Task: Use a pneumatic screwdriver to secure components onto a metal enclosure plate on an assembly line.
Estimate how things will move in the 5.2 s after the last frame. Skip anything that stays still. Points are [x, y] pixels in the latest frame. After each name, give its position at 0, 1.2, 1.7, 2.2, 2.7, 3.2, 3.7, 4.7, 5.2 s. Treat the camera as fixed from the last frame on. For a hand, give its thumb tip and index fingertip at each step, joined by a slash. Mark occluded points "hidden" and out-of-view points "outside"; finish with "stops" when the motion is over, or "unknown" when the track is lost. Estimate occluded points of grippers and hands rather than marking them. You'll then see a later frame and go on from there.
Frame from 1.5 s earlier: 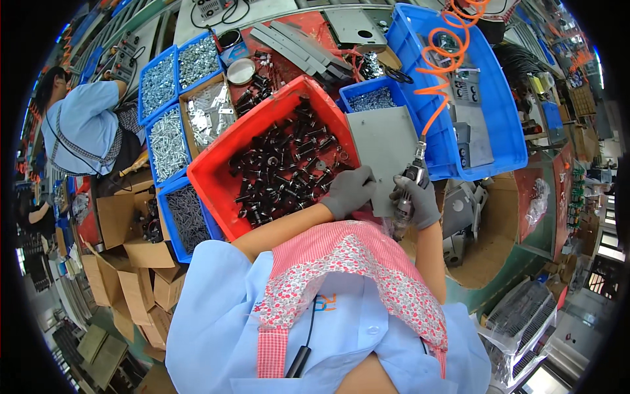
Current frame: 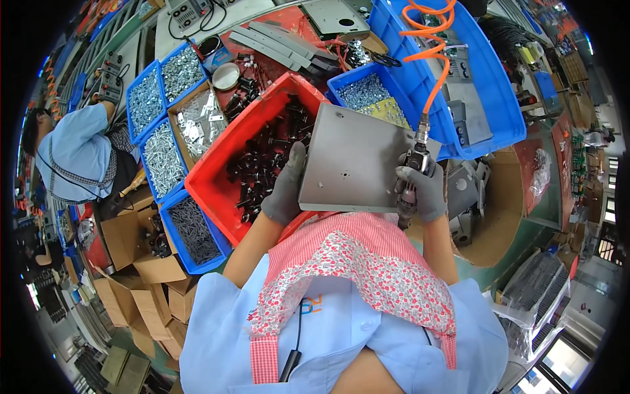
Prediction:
pneumatic screwdriver with orange hose: [414, 175] [414, 171] [451, 123] [421, 114] [416, 125] [458, 133] [445, 167] [455, 198] [457, 199]
grey metal plate with round hole: [359, 163] [360, 162] [292, 100] [306, 111] [307, 113] [327, 125] [363, 152] [368, 166] [371, 163]
left hand: [303, 146]/[329, 142] [330, 176]/[335, 163] [258, 152]/[256, 133] [275, 151]/[274, 138] [282, 145]/[282, 137] [315, 152]/[311, 140] [347, 182]/[344, 165] [351, 193]/[351, 175] [352, 196]/[354, 176]
right hand: [402, 171]/[404, 161] [403, 165]/[406, 157] [446, 109]/[450, 105] [406, 109]/[412, 102] [401, 121]/[407, 113] [467, 127]/[467, 108] [456, 165]/[455, 136] [459, 197]/[467, 166] [445, 191]/[451, 167]

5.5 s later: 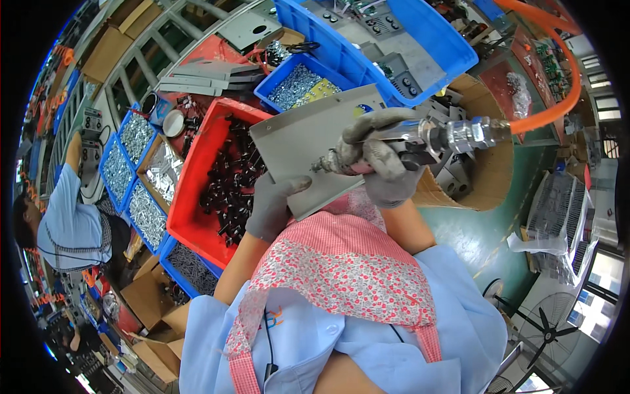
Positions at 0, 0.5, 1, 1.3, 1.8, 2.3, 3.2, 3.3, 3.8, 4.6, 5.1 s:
pneumatic screwdriver with orange hose: [394, 150] [373, 148] [366, 151] [364, 148] [338, 128] [322, 102] [345, 98] [350, 98] [344, 108] [347, 119] [346, 139]
grey metal plate with round hole: [317, 148] [314, 154] [318, 147] [319, 147] [318, 164] [325, 138] [316, 132] [320, 130] [322, 133] [306, 144] [297, 135]
left hand: [303, 182]/[305, 165] [305, 188]/[307, 170] [309, 183]/[308, 167] [310, 183]/[312, 169] [316, 197]/[327, 178] [306, 186]/[308, 165] [299, 183]/[304, 160] [299, 183]/[304, 160] [300, 184]/[305, 155] [309, 184]/[311, 164] [303, 175]/[305, 154]
right hand: [364, 144]/[373, 119] [354, 160]/[360, 119] [353, 160]/[349, 119] [355, 159]/[342, 120] [354, 129]/[323, 92] [336, 123]/[334, 58] [379, 141]/[385, 85] [379, 146]/[384, 92] [381, 163]/[365, 118] [370, 114]/[331, 68] [386, 110]/[326, 104]

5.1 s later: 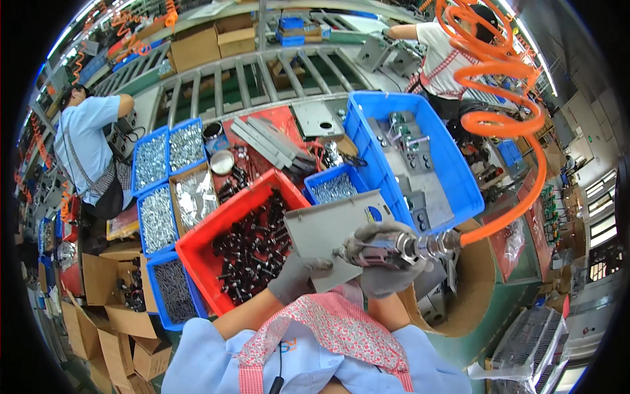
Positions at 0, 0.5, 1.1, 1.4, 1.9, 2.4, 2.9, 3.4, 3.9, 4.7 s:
pneumatic screwdriver with orange hose: [386, 253] [381, 250] [390, 250] [399, 252] [422, 282] [380, 290] [433, 273] [428, 245] [409, 235] [415, 247]
grey metal plate with round hole: [338, 234] [333, 227] [337, 224] [347, 228] [353, 238] [417, 261] hidden hidden hidden hidden
left hand: [331, 265]/[336, 250] [325, 257]/[327, 242] [323, 256]/[326, 244] [329, 256]/[332, 245] [325, 253]/[328, 240] [397, 261]/[398, 253] [387, 235]/[391, 232] [320, 207]/[322, 198] [332, 230]/[336, 219] [304, 159]/[303, 156]
right hand: [417, 243]/[382, 227] [401, 256]/[385, 222] [366, 246]/[378, 228] [380, 248]/[389, 229] [397, 292]/[400, 271] [358, 300]/[368, 279] [411, 271]/[414, 265] [431, 227]/[433, 223] [413, 217]/[411, 213] [415, 235]/[415, 234]

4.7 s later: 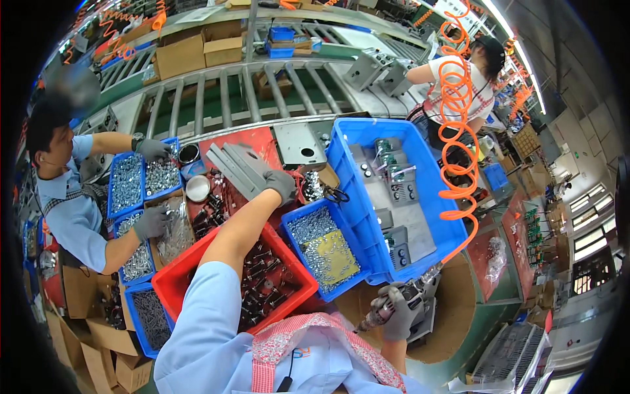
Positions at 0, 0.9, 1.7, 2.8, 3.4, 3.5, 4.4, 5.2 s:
pneumatic screwdriver with orange hose: [394, 301] [369, 308] [372, 311] [361, 315] [348, 306] [350, 306] [373, 247] [374, 233]
grey metal plate with round hole: [264, 171] [333, 259] [338, 287] [329, 286] [305, 291] [306, 293] [232, 214] [253, 228]
left hand: [283, 189]/[283, 185] [294, 275]/[291, 268] [278, 299]/[284, 296] [255, 261]/[274, 261] [272, 311]/[293, 297] [277, 312]/[293, 297] [212, 277]/[221, 256] [217, 274]/[218, 263]
right hand: [394, 290]/[395, 287] [363, 299]/[370, 280] [365, 303]/[367, 298] [358, 299]/[357, 296] [341, 292]/[342, 289] [342, 292]/[343, 289] [371, 235]/[375, 230] [362, 230]/[368, 223]

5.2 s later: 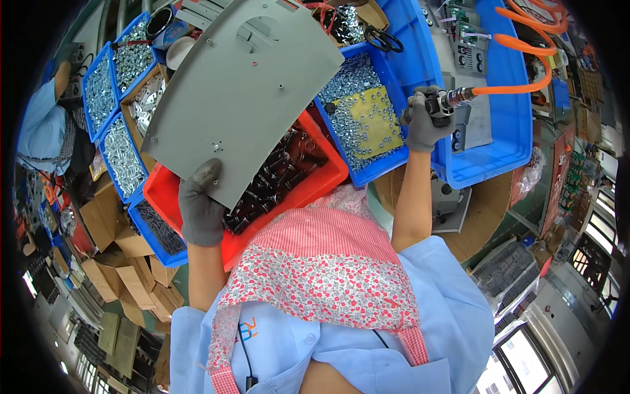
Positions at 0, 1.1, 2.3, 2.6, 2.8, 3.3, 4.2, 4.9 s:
pneumatic screwdriver with orange hose: [433, 104] [431, 127] [405, 283] [420, 296] [439, 329] [413, 311] [408, 236] [414, 257]
grey metal plate with round hole: [246, 97] [263, 118] [326, 191] [350, 213] [372, 243] [490, 251] hidden hidden
grey metal plate with round hole: hidden hidden hidden hidden hidden hidden [255, 13] [275, 12]
left hand: [206, 171]/[207, 154] [228, 172]/[231, 157] [307, 221]/[310, 200] [318, 234]/[323, 214] [337, 254]/[343, 233] [429, 251]/[446, 218] [293, 49]/[294, 31] [297, 42]/[297, 32]
right hand: [416, 96]/[426, 88] [416, 115]/[428, 109] [411, 284]/[419, 256] [396, 291]/[403, 277] [398, 332]/[410, 330] [372, 329]/[395, 311] [395, 226]/[401, 217] [400, 250]/[410, 240]

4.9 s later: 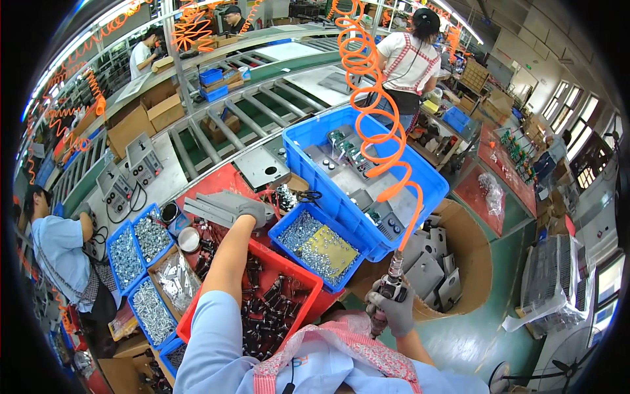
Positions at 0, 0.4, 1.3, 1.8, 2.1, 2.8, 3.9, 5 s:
pneumatic screwdriver with orange hose: [388, 295] [380, 294] [339, 271] [353, 279] [335, 268] [370, 284] [347, 289] [356, 245]
grey metal plate with round hole: [241, 204] [249, 209] [267, 256] [213, 238] [267, 262] [324, 274] [299, 290] [241, 263]
left hand: [261, 222]/[259, 215] [250, 228]/[251, 225] [286, 288]/[287, 283] [207, 268]/[201, 269] [237, 276]/[239, 272] [268, 303]/[255, 301] [275, 302]/[282, 291] [222, 313]/[226, 301]
right hand: [373, 296]/[377, 288] [368, 290]/[372, 281] [329, 265]/[328, 262] [344, 269]/[342, 261] [322, 270]/[323, 257] [362, 272]/[360, 269] [335, 283]/[333, 278] [348, 242]/[349, 235]

